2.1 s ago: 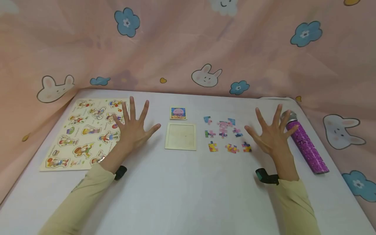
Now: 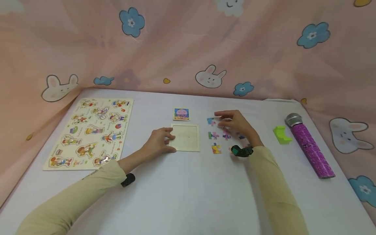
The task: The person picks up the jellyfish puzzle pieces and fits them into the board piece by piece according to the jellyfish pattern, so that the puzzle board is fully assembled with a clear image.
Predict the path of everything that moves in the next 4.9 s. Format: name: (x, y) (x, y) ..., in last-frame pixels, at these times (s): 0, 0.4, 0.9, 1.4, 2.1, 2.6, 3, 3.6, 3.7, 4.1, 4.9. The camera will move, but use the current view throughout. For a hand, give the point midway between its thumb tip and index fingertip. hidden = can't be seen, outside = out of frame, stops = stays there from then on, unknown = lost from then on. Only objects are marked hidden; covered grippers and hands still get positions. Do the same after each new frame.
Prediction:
blue and pink corner puzzle piece: (211, 121) (211, 121) (211, 121) (212, 119) (211, 121) (204, 123) (198, 124) (189, 128) (188, 128) (181, 129) (176, 128)
right hand: (221, 119) (218, 120) (218, 119) (219, 119) (219, 120) (212, 122) (206, 122) (198, 125) (196, 126) (190, 127) (184, 128)

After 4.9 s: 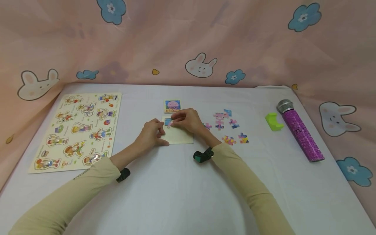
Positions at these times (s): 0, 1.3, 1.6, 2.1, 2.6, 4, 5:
pink jellyfish face puzzle piece: (220, 116) (220, 116) (220, 116) (220, 116) (220, 116) (211, 112) (209, 111)
right hand: (177, 121) (178, 120) (186, 118) (207, 113) (225, 112) (219, 111) (218, 111)

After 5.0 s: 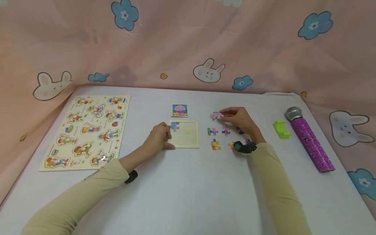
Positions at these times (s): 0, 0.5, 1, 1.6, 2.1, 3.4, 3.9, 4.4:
pink jellyfish face puzzle piece: (216, 116) (210, 117) (203, 119) (192, 122) (184, 124) stops
right hand: (225, 116) (219, 117) (211, 119) (201, 122) (194, 123) (192, 124) (204, 118) (225, 115)

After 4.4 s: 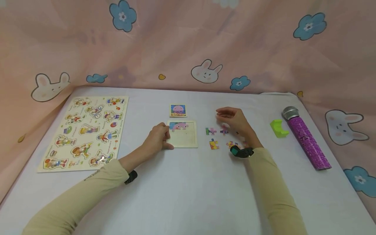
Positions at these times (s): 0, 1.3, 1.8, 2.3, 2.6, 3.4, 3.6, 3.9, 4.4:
blue and pink corner puzzle piece: hidden (233, 117) (234, 120) (228, 121) (223, 121) (209, 122) (205, 123) (202, 124) (196, 125)
right hand: (223, 114) (241, 116) (243, 117) (237, 118) (233, 117) (217, 120) (214, 121) (211, 121) (205, 123)

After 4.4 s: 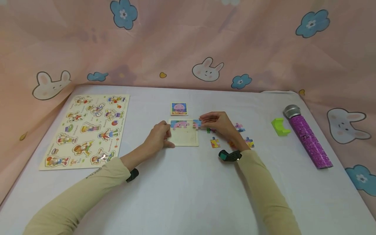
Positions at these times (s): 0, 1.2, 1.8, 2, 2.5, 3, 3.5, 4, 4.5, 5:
right hand: (206, 121) (199, 122) (199, 121) (203, 120) (216, 122) (218, 128) stops

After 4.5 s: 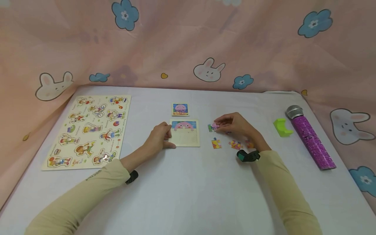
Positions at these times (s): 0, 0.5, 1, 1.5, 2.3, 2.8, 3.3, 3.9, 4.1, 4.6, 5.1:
green and pink edge puzzle piece: (213, 127) (213, 126) (212, 124) (213, 123) (199, 128) (189, 131) (179, 132) (176, 131) stops
right hand: (222, 126) (221, 127) (221, 125) (220, 124) (208, 129) (198, 131) (188, 132) (184, 132) (184, 131) (183, 130) (189, 127)

